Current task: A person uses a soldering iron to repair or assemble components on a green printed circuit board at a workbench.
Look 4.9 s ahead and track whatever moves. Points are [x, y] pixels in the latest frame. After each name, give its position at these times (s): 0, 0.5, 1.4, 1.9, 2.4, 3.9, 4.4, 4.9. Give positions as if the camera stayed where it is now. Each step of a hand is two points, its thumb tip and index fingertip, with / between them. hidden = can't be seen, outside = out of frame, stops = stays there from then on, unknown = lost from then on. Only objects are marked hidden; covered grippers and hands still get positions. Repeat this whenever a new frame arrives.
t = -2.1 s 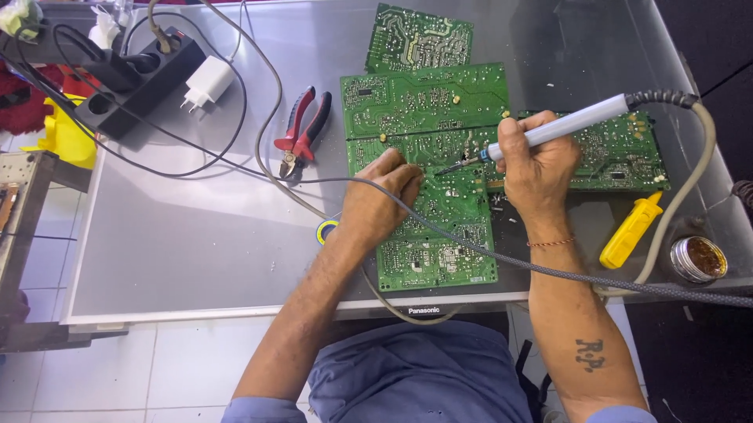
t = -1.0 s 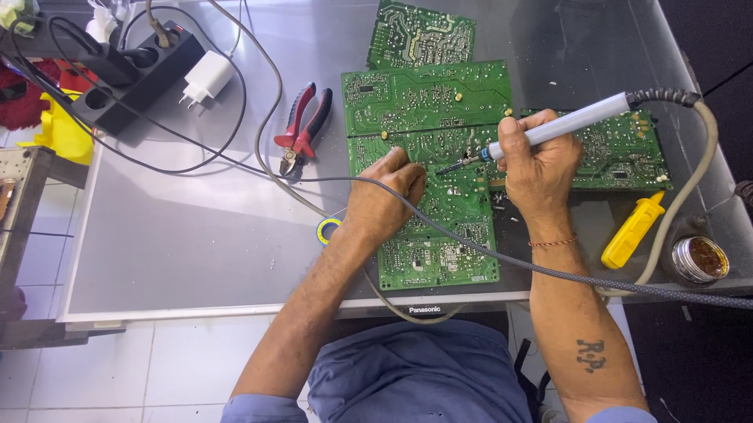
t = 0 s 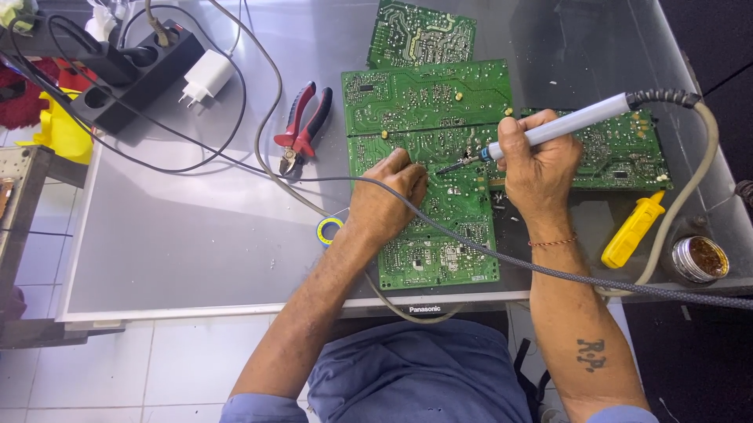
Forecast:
soldering iron with pale blue handle: [553, 129] [554, 129] [554, 129] [555, 129] [554, 128] [595, 130] [588, 151] [580, 153]
left hand: [422, 181]/[421, 180] [422, 183]/[423, 180] [424, 182]/[423, 179] [425, 182]/[423, 181] [412, 180]/[414, 176] [396, 167]/[393, 167] [426, 182]/[427, 178] [426, 182]/[426, 182]
right hand: [505, 118]/[506, 138] [506, 117]/[507, 136] [507, 117]/[508, 136] [507, 115]/[508, 136] [507, 118]/[508, 136] [557, 114]/[553, 135] [544, 135]/[537, 157] [536, 140]/[530, 159]

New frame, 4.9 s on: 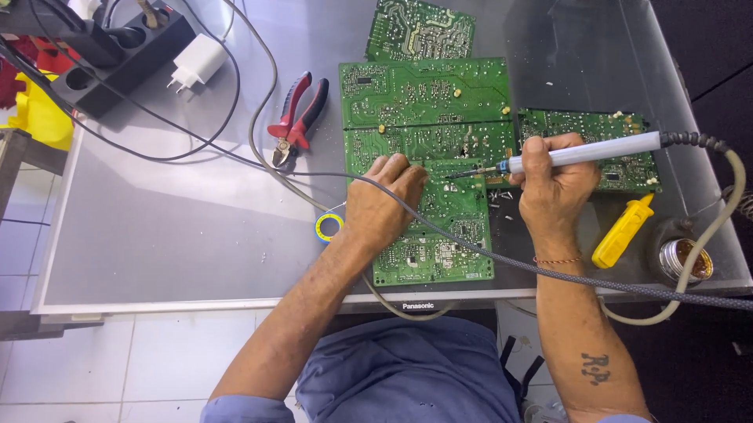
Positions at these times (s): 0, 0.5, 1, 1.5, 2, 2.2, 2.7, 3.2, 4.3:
left hand: [422, 179]/[422, 179] [423, 180]/[422, 180] [422, 180]/[425, 180] [423, 181]/[426, 180] [423, 183]/[425, 182] [423, 178]/[424, 178] [423, 181]/[426, 181] [426, 179]/[426, 180] [412, 166]/[407, 170]

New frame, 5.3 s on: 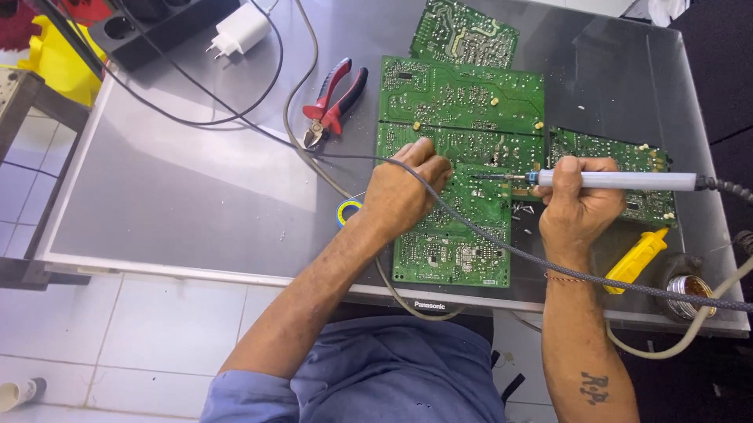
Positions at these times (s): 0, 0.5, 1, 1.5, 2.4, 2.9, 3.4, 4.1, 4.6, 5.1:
left hand: [449, 171]/[441, 170] [450, 172]/[443, 175] [450, 172]/[443, 180] [449, 173]/[440, 184] [446, 175]/[439, 184] [449, 175]/[439, 185] [450, 176]/[441, 184] [451, 176]/[443, 182] [449, 175]/[441, 185] [447, 177]/[445, 175]

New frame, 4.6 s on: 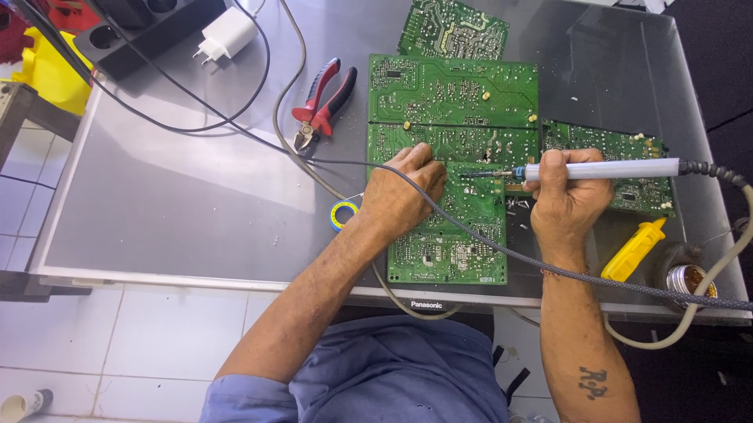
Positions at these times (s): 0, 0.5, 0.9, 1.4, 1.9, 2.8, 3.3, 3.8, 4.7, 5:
soldering iron with pale blue handle: [592, 170] [592, 170] [595, 170] [620, 170] [636, 185] [607, 197] [606, 197] stops
left hand: [442, 174]/[434, 183] [441, 175]/[438, 173] [437, 166]/[436, 164] [423, 178]/[423, 176] [432, 198]/[434, 195] [447, 201]/[450, 201] stops
right hand: [553, 154]/[550, 164] [554, 150]/[546, 164] [558, 150]/[548, 165] [583, 150]/[567, 168] [598, 164]/[581, 183] [571, 177]/[559, 193] [568, 176]/[557, 193] [565, 176]/[554, 193] stops

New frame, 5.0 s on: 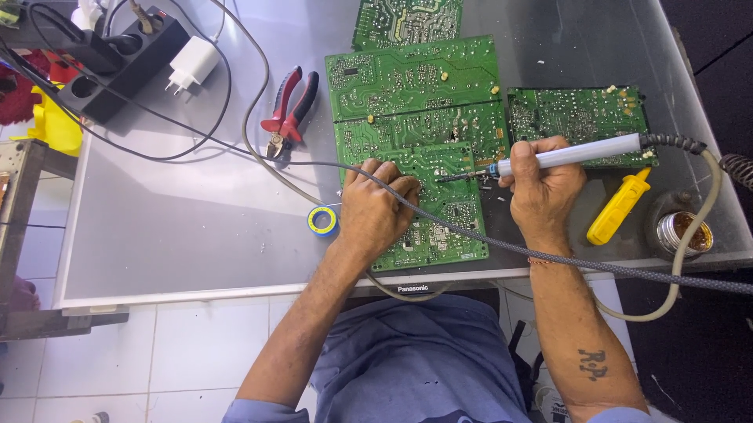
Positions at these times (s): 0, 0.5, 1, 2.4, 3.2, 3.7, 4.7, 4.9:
left hand: [414, 189]/[416, 189] [412, 190]/[415, 190] [387, 189]/[391, 186] [409, 210]/[406, 210] [409, 208]/[412, 207] stops

